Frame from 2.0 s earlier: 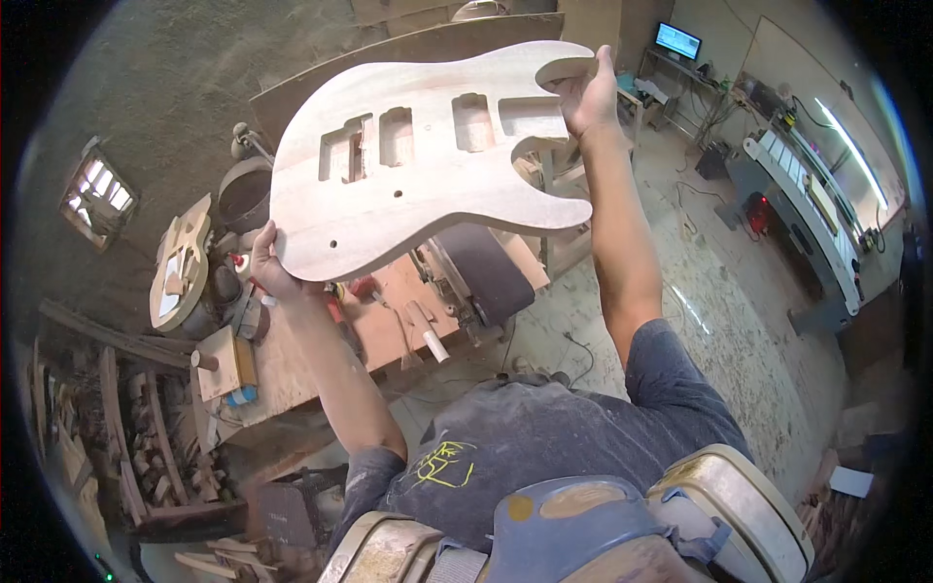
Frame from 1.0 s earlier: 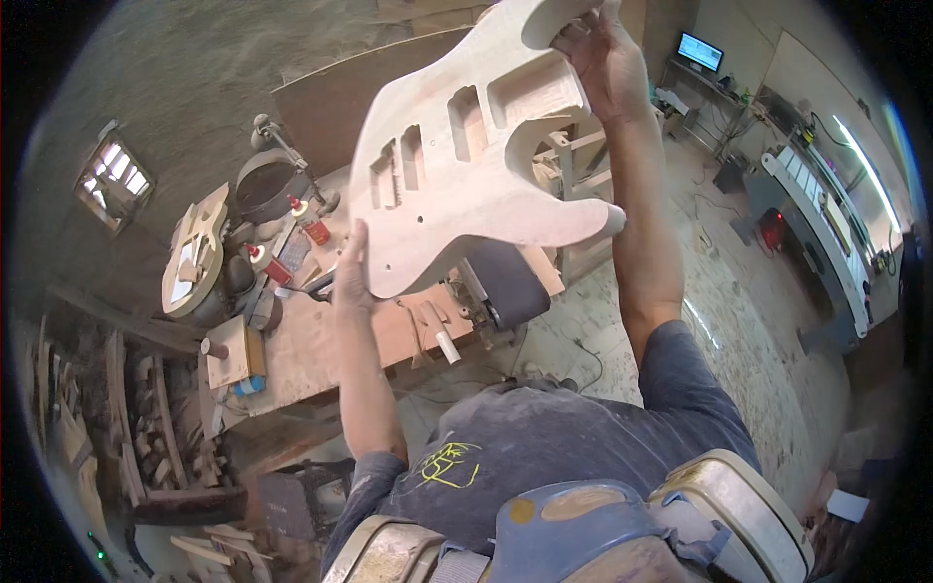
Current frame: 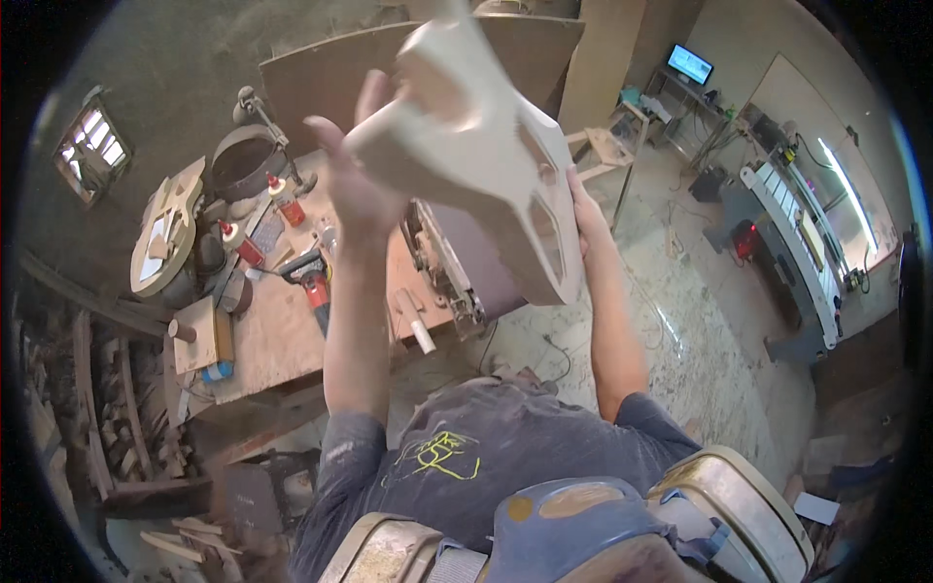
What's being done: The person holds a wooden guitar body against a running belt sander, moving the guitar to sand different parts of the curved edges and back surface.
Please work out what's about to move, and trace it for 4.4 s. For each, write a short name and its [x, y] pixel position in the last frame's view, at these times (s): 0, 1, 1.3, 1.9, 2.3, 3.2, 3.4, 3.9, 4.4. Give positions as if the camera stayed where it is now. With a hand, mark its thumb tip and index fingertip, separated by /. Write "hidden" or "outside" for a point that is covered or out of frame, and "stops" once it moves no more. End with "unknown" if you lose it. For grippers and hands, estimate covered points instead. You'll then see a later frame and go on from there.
unfinished wooden guitar body: [496, 160] [453, 240] [442, 257] [412, 283] [411, 281] [410, 280] [409, 275] [415, 269] [406, 272]
left hand: [309, 120]/[385, 83] [381, 262]/[367, 240] [370, 285]/[370, 284] [340, 361]/[344, 348] [330, 365]/[339, 353] [300, 364]/[318, 339] [301, 358]/[321, 334] [296, 349]/[316, 321] [273, 355]/[293, 327]
right hand: [573, 169]/[542, 176] [507, 172]/[511, 168] [477, 179]/[482, 173] [396, 200]/[401, 187] [394, 200]/[403, 184] [407, 216]/[413, 183] [419, 232]/[421, 176] [437, 226]/[445, 175] [431, 232]/[445, 183]

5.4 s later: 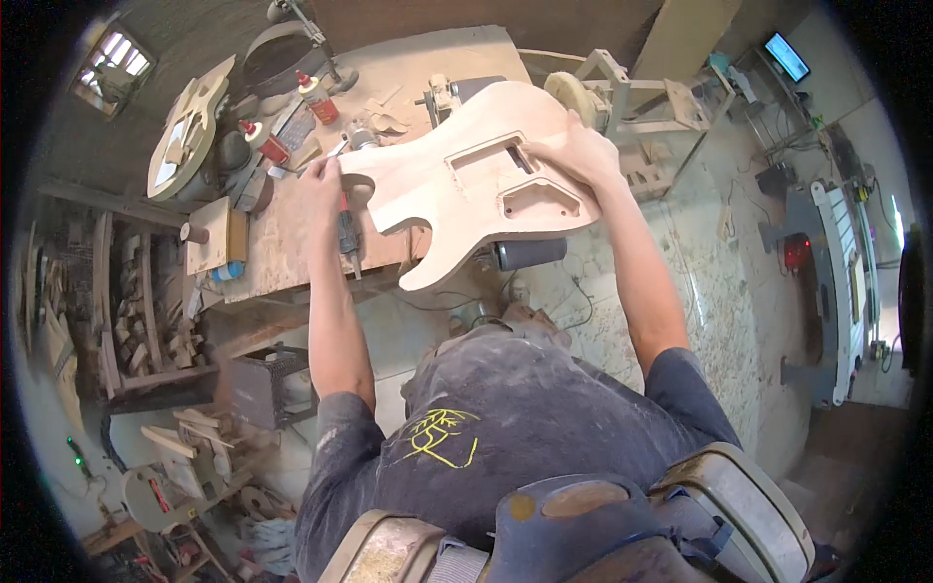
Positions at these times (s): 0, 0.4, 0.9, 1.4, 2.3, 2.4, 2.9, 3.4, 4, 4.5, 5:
unfinished wooden guitar body: [474, 175] [520, 171] [582, 175] [576, 170] [543, 162] [538, 160] [521, 163] [596, 167] [609, 171] [621, 175] [556, 167]
left hand: [331, 158]/[330, 158] [434, 110]/[417, 117] [518, 93]/[492, 75] [506, 94]/[477, 78] [460, 100]/[422, 87] [455, 102]/[417, 88] [426, 109]/[397, 98] [534, 88]/[501, 68] [548, 95]/[514, 76] [566, 100]/[531, 83] [491, 116]/[465, 114]
right hand: [527, 150]/[575, 122] [624, 161]/[617, 163] [682, 188]/[669, 187] [676, 169]/[665, 171] [641, 144]/[631, 134] [639, 143]/[628, 134] [629, 143]/[616, 137] [694, 180]/[681, 180] [704, 177]/[692, 177] [709, 188]/[700, 189] [652, 141]/[643, 143]

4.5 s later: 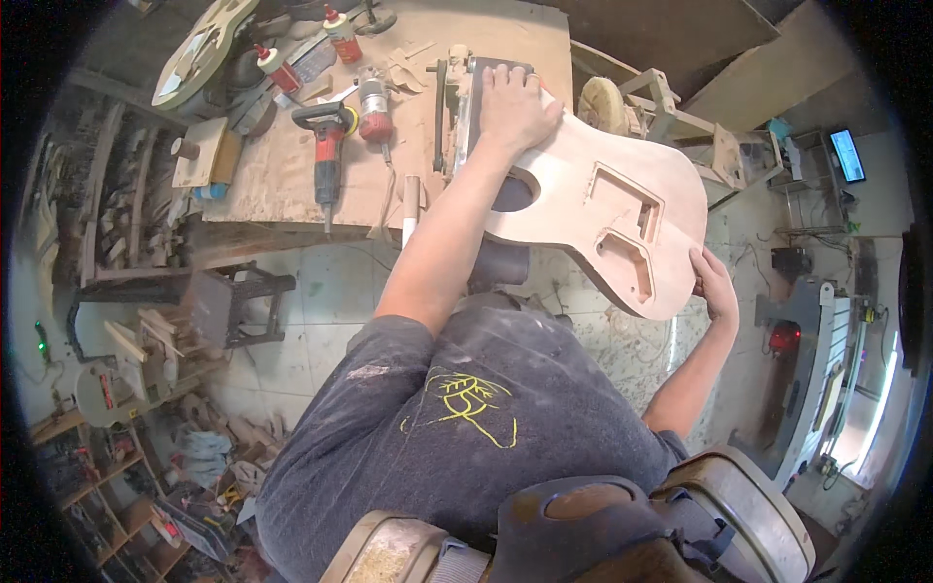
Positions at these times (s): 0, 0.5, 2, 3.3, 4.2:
unfinished wooden guitar body: [595, 201] [523, 173] [417, 165] [430, 173] [475, 172]
left hand: [560, 105]/[530, 78] [468, 103]/[448, 94] [387, 161]/[368, 98] [401, 166]/[386, 103] [454, 159]/[461, 95]
right hand: [692, 248]/[683, 245] [642, 177]/[636, 176] [511, 101]/[521, 102] [535, 118]/[546, 112] [593, 158]/[600, 157]

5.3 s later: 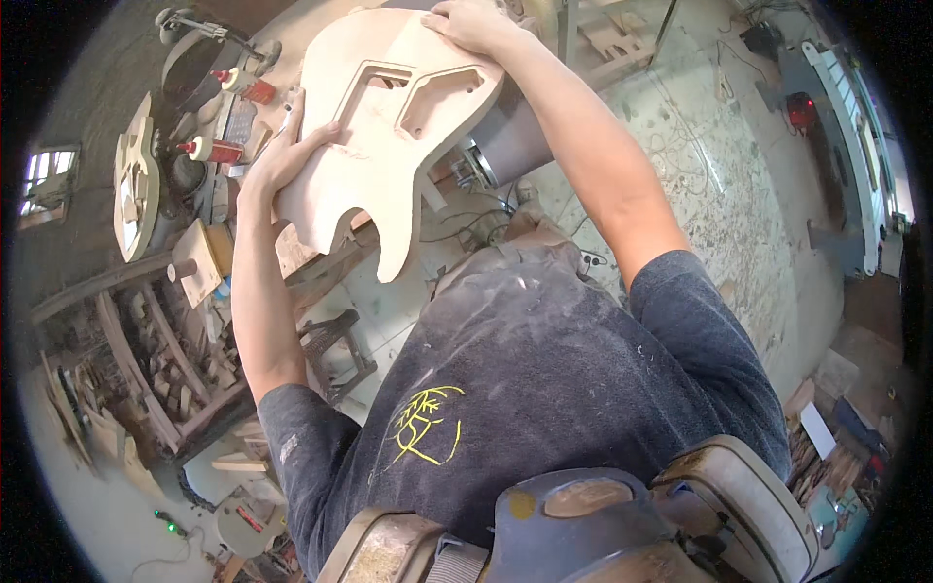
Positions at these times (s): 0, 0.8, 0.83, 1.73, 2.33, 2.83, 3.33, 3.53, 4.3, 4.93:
unfinished wooden guitar body: [376, 128] [469, 88] [472, 87] [569, 64] [499, 73] [436, 93] [422, 102] [436, 95] [393, 119] [390, 120]
left hand: [339, 127]/[299, 90] [395, 57]/[369, 48] [400, 50]/[372, 40] [523, 1]/outside [446, 32]/[409, 22] [406, 76]/[359, 89] [400, 103]/[346, 65] [421, 85]/[369, 43] [368, 128]/[307, 110] [361, 129]/[305, 103]
right hand: [438, 17]/[441, 16] [580, 35]/[574, 43] [591, 40]/[583, 49] [688, 70]/[676, 78] [627, 48]/[617, 41] [531, 15]/[524, 19] [511, 25]/[509, 27] [542, 26]/[540, 29] [449, 19]/[453, 10] [451, 24]/[460, 13]

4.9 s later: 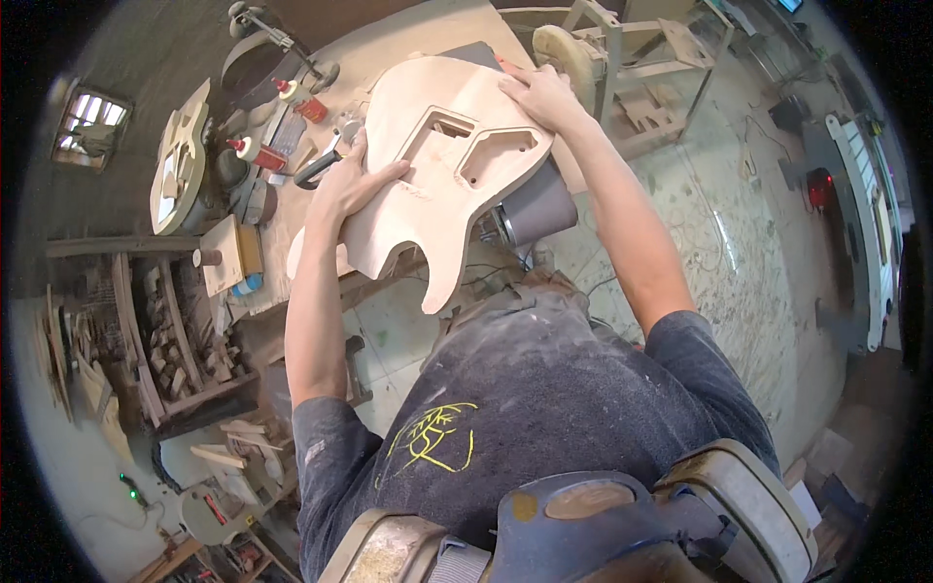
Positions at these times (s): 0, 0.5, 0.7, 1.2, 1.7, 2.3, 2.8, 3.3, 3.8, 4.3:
unfinished wooden guitar body: [433, 166] [486, 149] [496, 132] [376, 70] [344, 45] [353, 41] [335, 56] [323, 72] [352, 51] [337, 61]
left hand: [406, 170]/[358, 133] [466, 146]/[426, 95] [473, 136]/[441, 91] [395, 75]/[444, 73] [390, 67]/[448, 56] [394, 74]/[445, 62] [382, 96]/[425, 83] [374, 100]/[408, 90] [365, 79]/[367, 78] [338, 60]/[355, 26]
right hand: [501, 84]/[510, 74] [583, 97]/[586, 95] [619, 71]/[616, 76] outside [547, 28]/[518, 31] [543, 18]/[528, 10] [484, 36]/outside outside outside outside

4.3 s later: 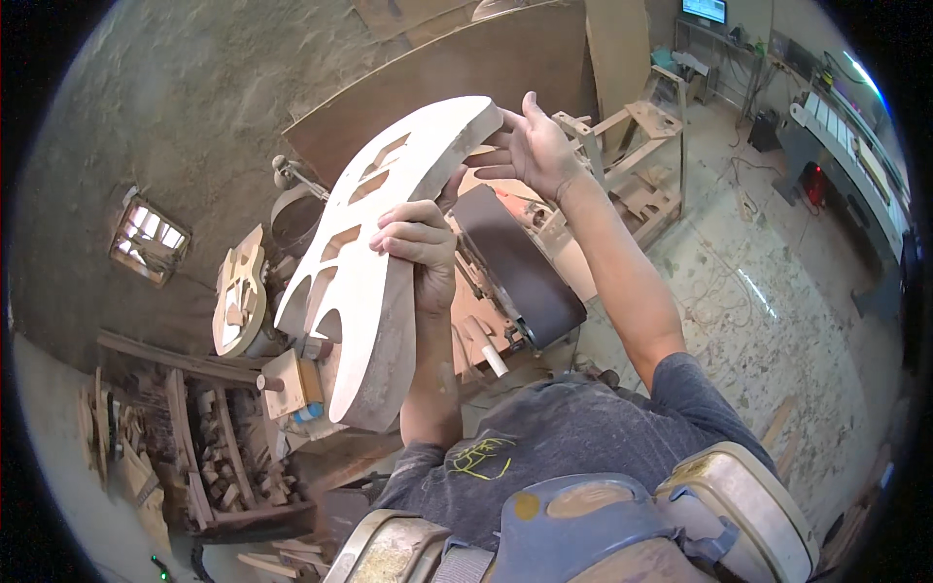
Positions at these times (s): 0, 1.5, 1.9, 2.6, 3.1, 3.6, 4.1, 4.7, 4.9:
unfinished wooden guitar body: [382, 219] [375, 230] [385, 217] [398, 214] [396, 219] [400, 233] [478, 276] [493, 280] [490, 284]
left hand: [385, 220]/[393, 196] [324, 266]/[346, 228] [348, 258]/[361, 221] [358, 277]/[379, 242] [360, 283]/[386, 245] [348, 305]/[376, 267] [400, 275]/[421, 281] [437, 279]/[448, 295] [436, 295]/[446, 312]
right hand: [530, 91]/[476, 111] [502, 64]/[452, 97] [498, 62]/[451, 95] [487, 49]/[479, 80] [469, 66]/[472, 99] [516, 78]/[484, 104] [550, 176]/[546, 190] [551, 192]/[556, 208] [537, 193]/[545, 202]

